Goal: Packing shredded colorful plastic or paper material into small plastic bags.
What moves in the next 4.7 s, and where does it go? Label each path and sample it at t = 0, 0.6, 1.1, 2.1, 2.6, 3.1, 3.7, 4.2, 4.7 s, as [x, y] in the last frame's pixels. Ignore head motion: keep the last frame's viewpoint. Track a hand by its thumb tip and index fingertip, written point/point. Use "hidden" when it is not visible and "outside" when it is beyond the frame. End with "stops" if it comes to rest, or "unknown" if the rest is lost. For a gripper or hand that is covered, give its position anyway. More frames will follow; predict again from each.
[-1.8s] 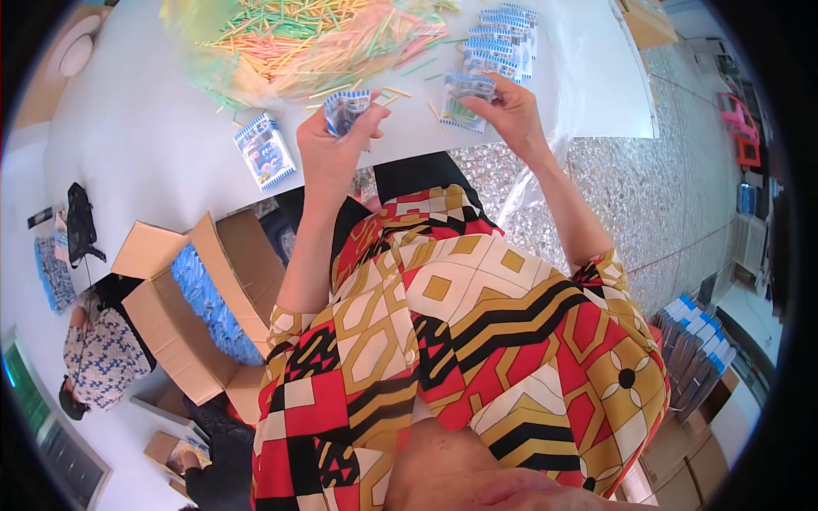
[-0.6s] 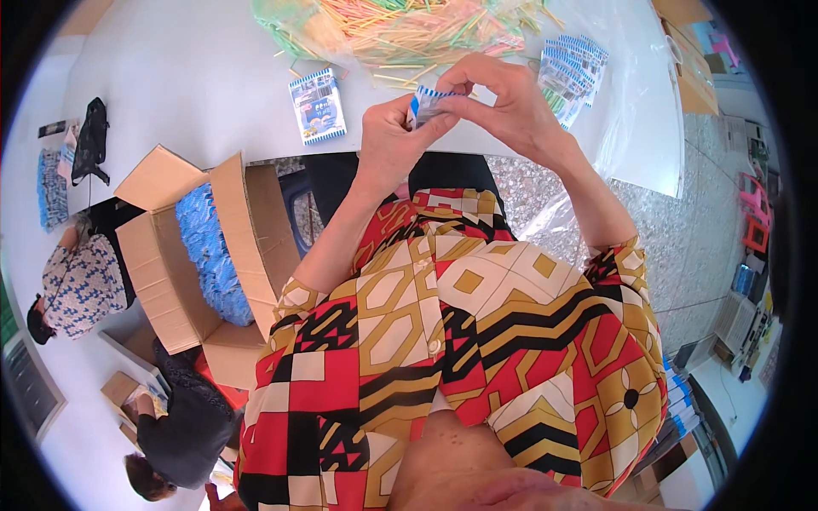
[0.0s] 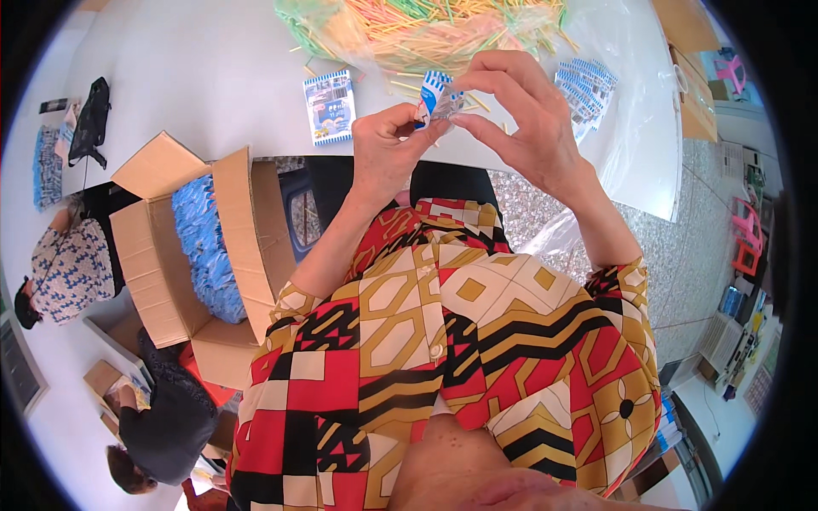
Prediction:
small blue-and-white plastic bag: [437, 98] [440, 105] [440, 110] [426, 117] [407, 119] [387, 113] [404, 116] stops
left hand: [442, 125]/[437, 119] [440, 126]/[433, 117] [437, 125]/[433, 117] [429, 134]/[422, 129] [422, 131]/[413, 127] [403, 126]/[398, 115] [418, 130]/[415, 115] [424, 135]/[421, 123] [422, 135]/[418, 120]
right hand: [466, 115]/[463, 84] [467, 108]/[459, 80] [457, 119]/[447, 86] [451, 128]/[440, 112] [431, 116]/[418, 102] outside outside outside outside

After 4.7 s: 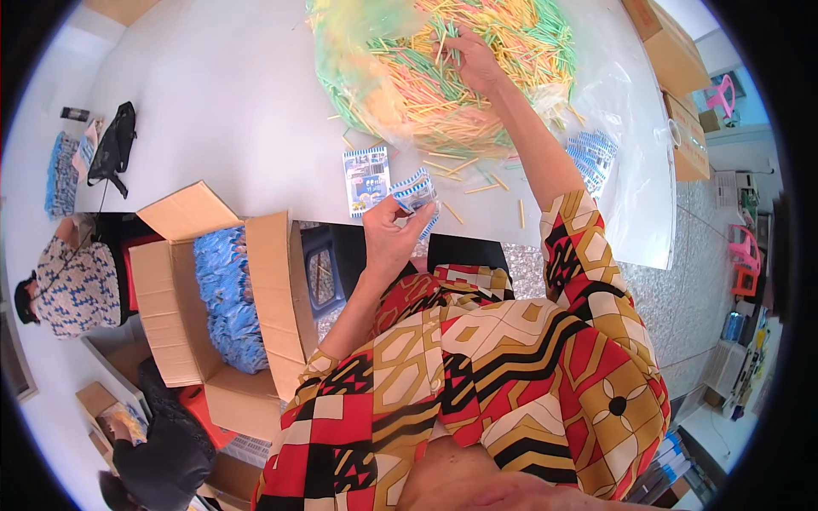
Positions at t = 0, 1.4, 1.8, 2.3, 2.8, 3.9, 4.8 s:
small blue-and-white plastic bag: [414, 195] [422, 201] [424, 201] [435, 206] [440, 207] [455, 189] [464, 200]
handful of colorful plastic sticks: [447, 45] [496, 166] [490, 179] [480, 193] [485, 188] [475, 181] [470, 188]
left hand: [430, 209]/[426, 195] [428, 214]/[424, 201] [432, 215]/[428, 202] [441, 217]/[439, 202] [442, 219]/[439, 204] [452, 206]/[435, 209] [453, 213]/[441, 211]
right hand: [442, 40]/[435, 31] [475, 160]/[476, 169] [464, 178]/[470, 177] [474, 174]/[471, 168] [506, 140]/[489, 144] [502, 92]/[477, 105] [464, 111]/[442, 137]

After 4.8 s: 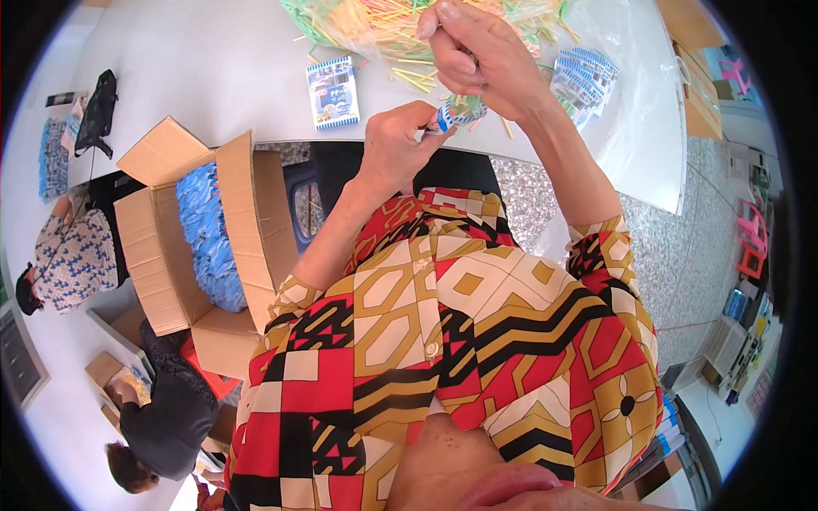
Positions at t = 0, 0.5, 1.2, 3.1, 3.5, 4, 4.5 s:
small blue-and-white plastic bag: [459, 112] [451, 102] [444, 105] [538, 109] stops
handful of colorful plastic sticks: [463, 95] [455, 91] [447, 111] hidden hidden hidden hidden
left hand: [447, 129]/[433, 126] [450, 127]/[433, 126] [446, 125]/[438, 114] [443, 106]/[440, 101] [331, 99]/[297, 95] [328, 98]/[311, 97] [333, 96]/[319, 100]
right hand: [452, 3]/[425, 33] [441, 45]/[412, 73] [471, 103]/[459, 92] [459, 101]/[462, 91] [427, 106]/[429, 100] [390, 119]/[392, 115] [381, 76]/[383, 52]

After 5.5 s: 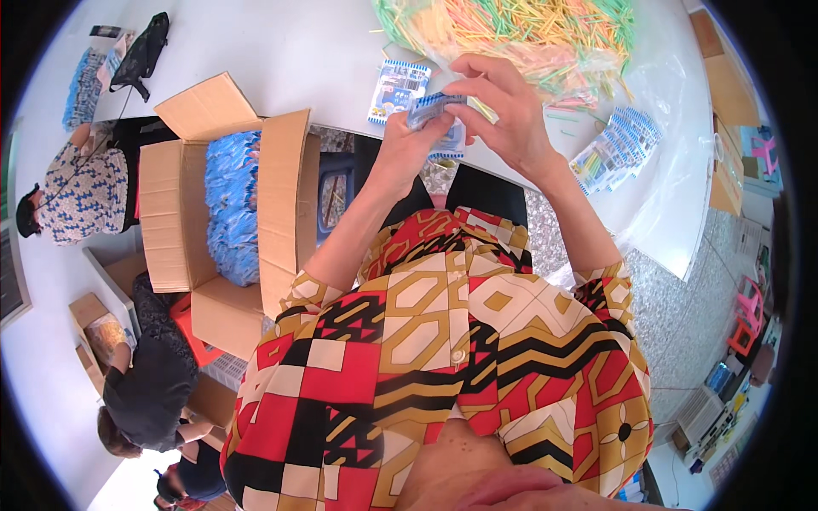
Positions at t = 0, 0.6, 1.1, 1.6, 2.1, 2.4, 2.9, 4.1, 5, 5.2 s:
bunch of empty blue-and-white bags: [436, 120] [435, 110] [450, 118] [443, 109] [423, 105] [409, 102] [408, 107] [430, 120] [383, 110] [391, 110]
small blue-and-white plastic bag: hidden hidden [459, 132] [464, 117] [470, 129] [475, 120] [481, 113] [475, 125] [425, 107] [429, 110]
left hand: [446, 113]/[459, 112] [457, 123]/[449, 102] [462, 124]/[478, 109] [462, 124]/[454, 100] [429, 101]/[438, 90] [418, 98]/[425, 85] [405, 100]/[424, 97] [469, 135]/[459, 134] [430, 118]/[414, 111] [435, 117]/[417, 112]
right hand: [459, 108]/[452, 89] [465, 94]/[473, 86] [468, 105]/[470, 99] [473, 97]/[473, 80] [477, 104]/[473, 91] [485, 96]/[475, 82] [486, 96]/[480, 81] [493, 124]/[487, 100] [514, 130]/[502, 119] [506, 124]/[500, 114]

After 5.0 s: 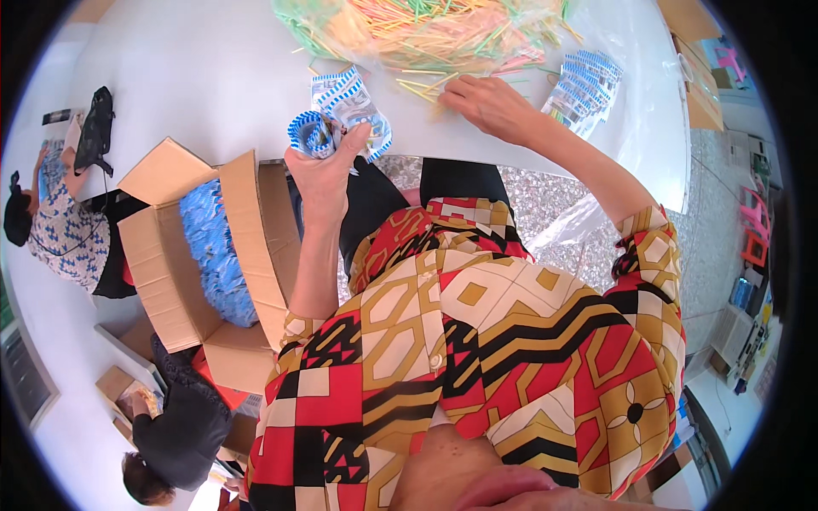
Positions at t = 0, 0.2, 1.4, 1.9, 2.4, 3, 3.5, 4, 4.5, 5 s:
bunch of empty blue-and-white bags: [312, 134] [320, 132] [337, 136] [342, 136] [338, 138] [341, 139] [342, 139] [351, 138] [373, 138] [379, 141]
small blue-and-white plastic bag: [358, 115] [363, 116] [377, 118] [384, 121] [379, 123] [382, 123] [384, 125] [395, 126] [416, 129] [421, 135]
handful of colorful plastic sticks: hidden hidden hidden hidden outside outside outside [485, 16] [495, 85] [505, 93]
left hand: [365, 125]/[348, 123] [370, 122]/[352, 122] [385, 135]/[366, 121] [386, 136]/[374, 121] [383, 136]/[372, 126] [386, 139]/[373, 121] [388, 140]/[374, 122] [399, 142]/[386, 122] [418, 145]/[406, 133] [423, 149]/[413, 140]
right hand: [464, 107]/[449, 100] [454, 104]/[445, 95] outside outside outside outside outside [465, 14]/[459, 20] [474, 85]/[473, 86] [481, 89]/[477, 91]

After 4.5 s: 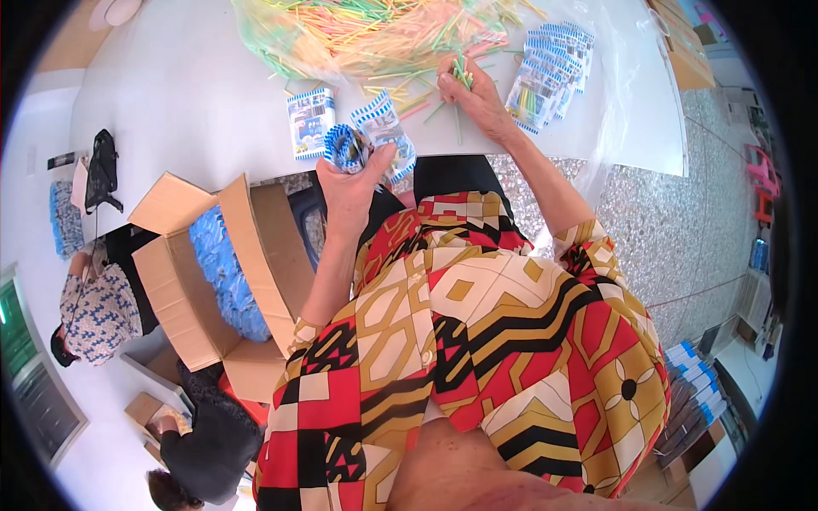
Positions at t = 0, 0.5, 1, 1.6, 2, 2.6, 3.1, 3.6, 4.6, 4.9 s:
bunch of empty blue-and-white bags: [345, 148] [351, 150] [378, 148] [389, 147] [390, 142] [404, 153] [393, 127] [392, 120] [395, 125] [386, 123]
small blue-and-white plastic bag: [385, 133] [390, 138] [415, 132] [424, 127] [425, 128] [436, 124] [429, 112] [427, 106] [429, 114] [425, 106]
handful of colorful plastic sticks: [461, 75] [473, 81] [481, 63] [441, 72] [440, 87] [428, 78] [426, 73] [423, 74] [429, 97] [425, 98]
left hand: [389, 148]/[376, 138] [394, 151]/[384, 144] [411, 150]/[400, 147] [413, 152]/[402, 153] [415, 149]/[407, 141] [424, 158]/[415, 155] [421, 135]/[412, 126] [422, 127]/[413, 114] [423, 131]/[411, 127] [419, 128]/[412, 119]
right hand: [441, 79]/[441, 81] [448, 82]/[446, 84] [471, 29]/[452, 37] [412, 35]/[395, 53] [416, 68]/[394, 82] [400, 32]/[391, 56] [392, 30]/[379, 52] [393, 43]/[363, 64] [398, 92]/[365, 90] [407, 72]/[367, 70]

